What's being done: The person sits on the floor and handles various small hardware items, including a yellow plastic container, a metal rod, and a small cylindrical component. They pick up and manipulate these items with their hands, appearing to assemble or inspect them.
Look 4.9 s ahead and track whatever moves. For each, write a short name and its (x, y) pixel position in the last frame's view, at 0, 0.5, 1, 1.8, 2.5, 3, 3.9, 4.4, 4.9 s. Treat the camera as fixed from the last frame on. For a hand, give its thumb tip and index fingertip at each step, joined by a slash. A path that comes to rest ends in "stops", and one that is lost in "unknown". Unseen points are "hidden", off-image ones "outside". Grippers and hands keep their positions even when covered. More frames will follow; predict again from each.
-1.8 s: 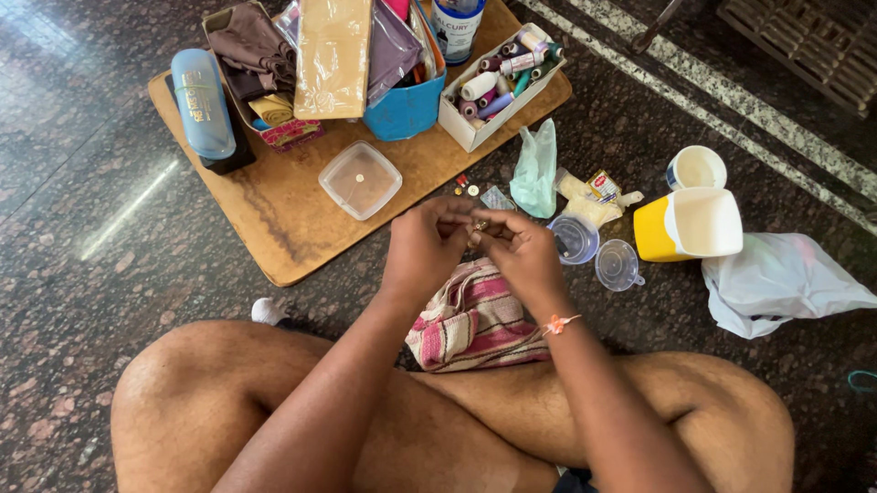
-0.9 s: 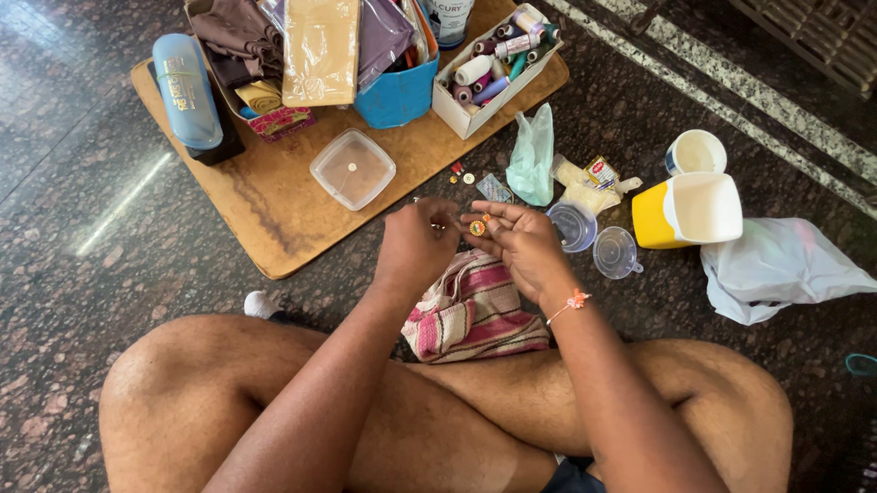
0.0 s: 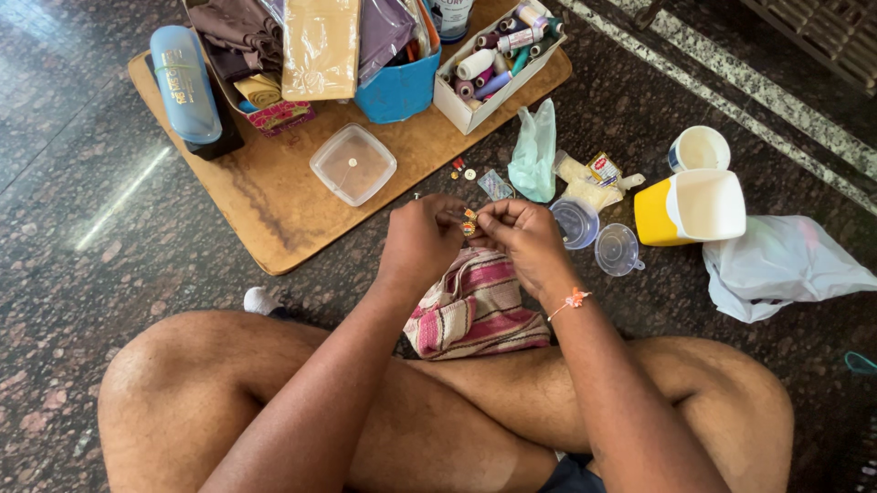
small gold and orange ornament: (469, 223) (474, 233) (466, 216) hidden hidden (465, 237) (451, 240) (444, 241) (460, 250)
pink and cream striped cloth: (473, 308) (473, 308) (473, 308) (473, 308) (473, 308) (473, 308) (464, 292) (458, 302) (466, 312)
left hand: (455, 226)/(460, 206) (471, 224)/(468, 215) (459, 210)/(460, 207) (462, 210)/(468, 197) (455, 212)/(463, 194) (457, 222)/(462, 213) (446, 243)/(438, 234) (431, 231)/(453, 220) (453, 251)/(465, 225)
right hand: (482, 218)/(478, 216) (476, 221)/(476, 212) (480, 222)/(477, 205) (490, 221)/(485, 204) (475, 213)/(471, 202) (482, 224)/(488, 229) (465, 266)/(469, 262) (441, 280)/(441, 265) (468, 255)/(465, 243)

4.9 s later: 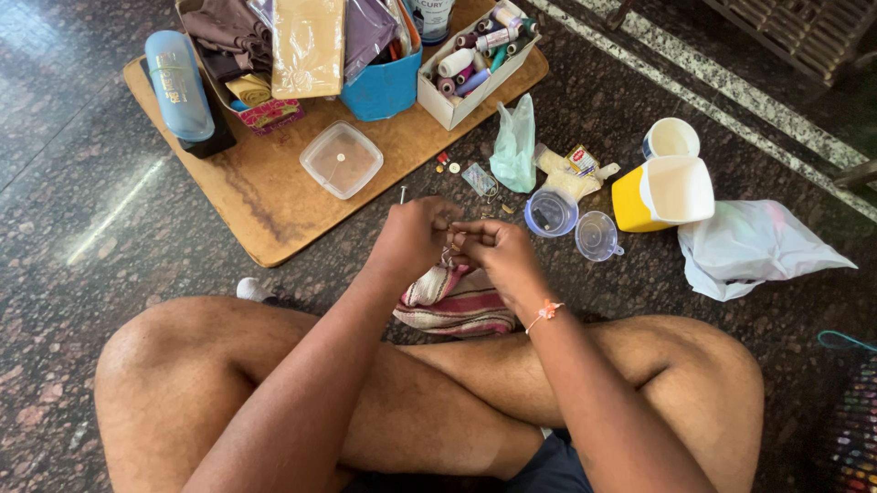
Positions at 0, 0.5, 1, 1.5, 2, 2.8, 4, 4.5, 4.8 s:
small gold and orange ornament: (449, 236) (506, 226) (561, 216) stops
small black piece: (486, 211) (486, 211) (491, 215) (487, 206) (463, 213) (448, 208) hidden (543, 216) (543, 216)
clear textured plastic piece: (478, 178) (478, 178) (478, 178) (478, 178) (478, 178) (478, 178) (478, 178) (464, 198) (456, 221)
left hand: (443, 237)/(454, 213) (448, 279)/(454, 278) (456, 267)/(458, 251) (447, 236)/(459, 229) (453, 209)/(454, 202) (457, 212)/(458, 201) (437, 255)/(437, 236) stops
right hand: (457, 242)/(454, 230) (566, 203)/(574, 197) (492, 216)/(494, 207) (487, 210)/(487, 209) (475, 208)/(469, 206) (461, 212)/(458, 199) (539, 194)/(541, 189) (479, 221)/(470, 207) (468, 234)/(465, 225)

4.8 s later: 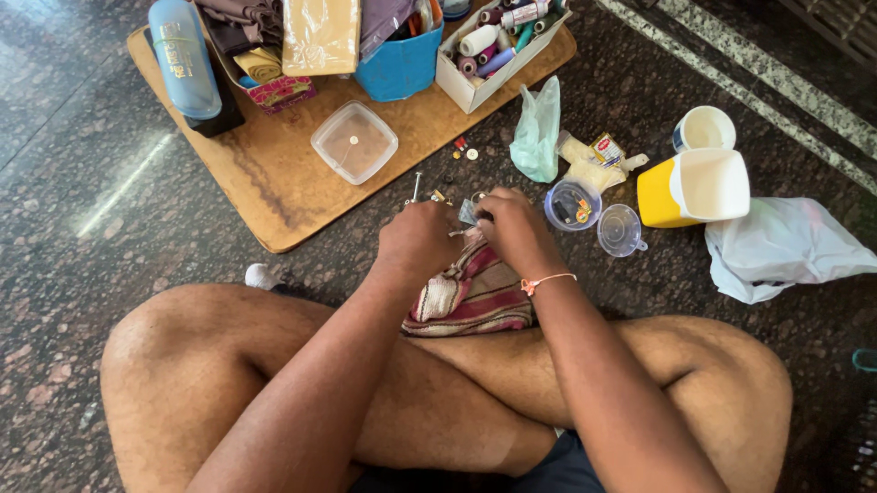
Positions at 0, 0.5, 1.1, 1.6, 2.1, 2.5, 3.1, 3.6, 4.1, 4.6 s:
clear textured plastic piece: (471, 212) (478, 211) (472, 212) (475, 194) (472, 193) (471, 189) (474, 189) (473, 183) (474, 180) (499, 178)
left hand: (456, 242)/(455, 227) (455, 244)/(455, 232) (454, 237)/(453, 231) (457, 200)/(457, 193) (447, 200)/(452, 197) (454, 196)/(447, 195) (456, 196)/(452, 193) (445, 190)/(451, 189) (441, 196)/(452, 177) (459, 187)/(458, 191)
right hand: (484, 226)/(480, 217) (501, 205)/(506, 196) (474, 210)/(487, 206) (476, 205)/(481, 192) (489, 195)/(493, 181) (495, 192)/(495, 175) (494, 192)/(497, 174) (490, 191)/(486, 189) stops

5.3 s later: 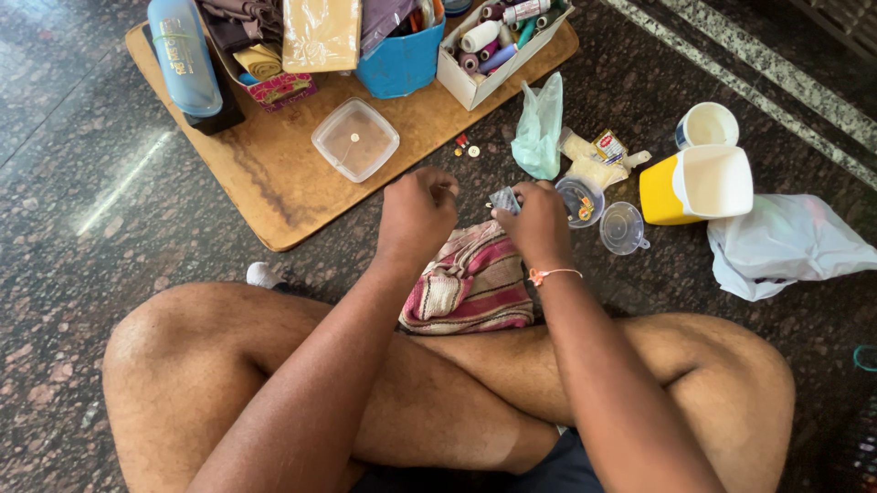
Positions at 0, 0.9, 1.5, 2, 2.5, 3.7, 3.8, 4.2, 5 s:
pink and cream striped cloth: (469, 282) (469, 282) (461, 288) (453, 272) (451, 268) (461, 268) (458, 270) (465, 280) (471, 291)
clear textured plastic piece: (504, 200) (457, 187) (443, 192) hidden hidden (475, 210) (476, 216) (439, 181) (520, 189)
left hand: (441, 191)/(452, 186) (452, 192)/(447, 192) (442, 195)/(438, 198) (459, 226)/(461, 210) (457, 216)/(457, 209) (458, 207)/(465, 198) (460, 212)/(470, 203) (423, 184)/(430, 177) (470, 253)/(472, 238)
right hand: (497, 212)/(513, 195) (477, 198)/(487, 201) (470, 266)/(472, 240) (475, 236)/(478, 213) (470, 228)/(466, 204) (483, 219)/(486, 206) (479, 222)/(479, 206) (477, 243)/(474, 240) (535, 191)/(533, 181)

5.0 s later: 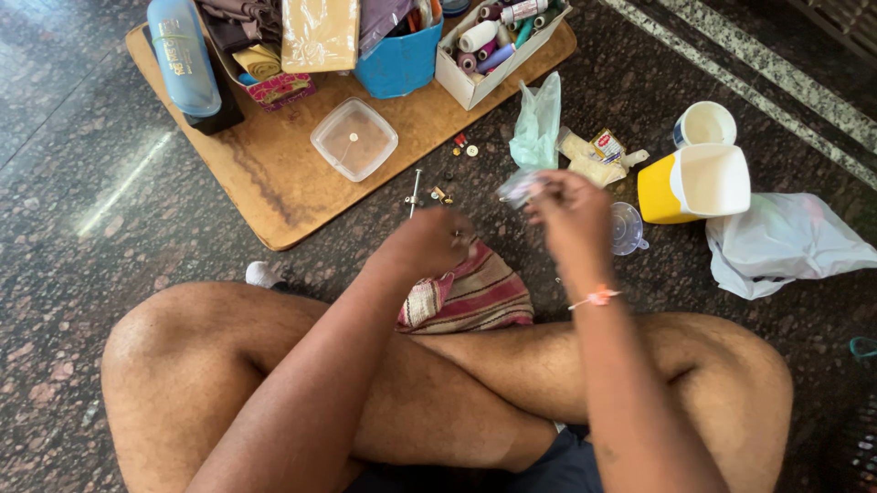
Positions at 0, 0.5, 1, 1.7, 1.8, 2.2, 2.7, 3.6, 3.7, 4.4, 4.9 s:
clear textured plastic piece: (519, 189) (608, 180) (579, 200) (579, 200) (579, 200) (579, 200) (579, 200) (579, 200) (579, 200) (579, 200) hidden
thin metal ring: (529, 192) (529, 192) (529, 192) (524, 195) (526, 193) (530, 193) (486, 200) hidden hidden hidden (389, 217)
tiny metal clip: (507, 200) (507, 200) (507, 200) (507, 200) (507, 200) (507, 200) (507, 200) (507, 200) (507, 200) (507, 200) (490, 189)
left hand: (470, 252)/(472, 238) (465, 257)/(484, 250) (468, 264)/(479, 253) (472, 261)/(476, 249) (473, 261)/(476, 247) (476, 224)/(471, 213) (478, 207)/(481, 202) (402, 222)/(400, 219) (402, 224)/(400, 219) (413, 214)/(409, 196) (481, 194)/(494, 172)
right hand: (534, 191)/(532, 180) (623, 179)/(622, 170) (620, 165)/(620, 158) (526, 204)/(532, 204) (529, 198)/(533, 197) (532, 175)/(528, 180) (499, 198)/(495, 200) (526, 194)/(526, 189) (525, 194)/(524, 188) (509, 206)/(517, 205) (507, 194)/(500, 189)

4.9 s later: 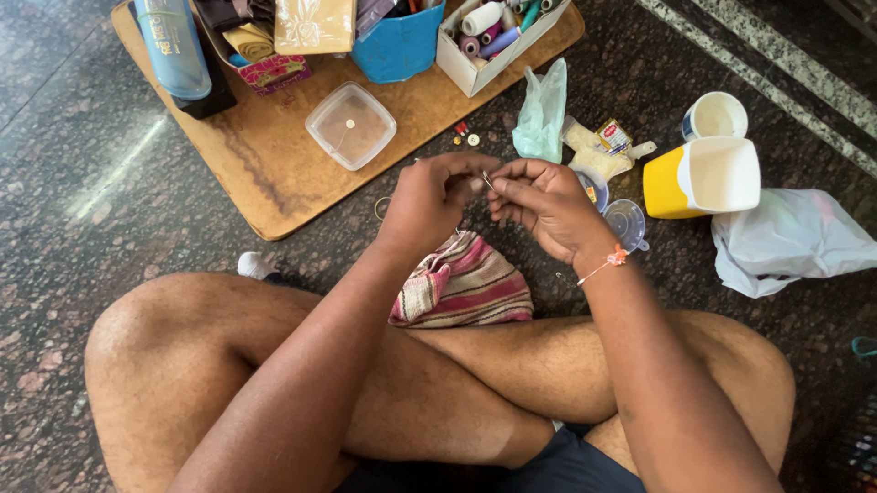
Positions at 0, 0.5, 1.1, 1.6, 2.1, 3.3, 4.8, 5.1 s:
left hand: (477, 184)/(490, 161) (474, 180)/(476, 174) (475, 173)/(481, 165) (476, 177)/(480, 172) (476, 174)/(480, 172) (473, 175)/(475, 174) (473, 174)/(472, 165) (473, 174)/(471, 167)

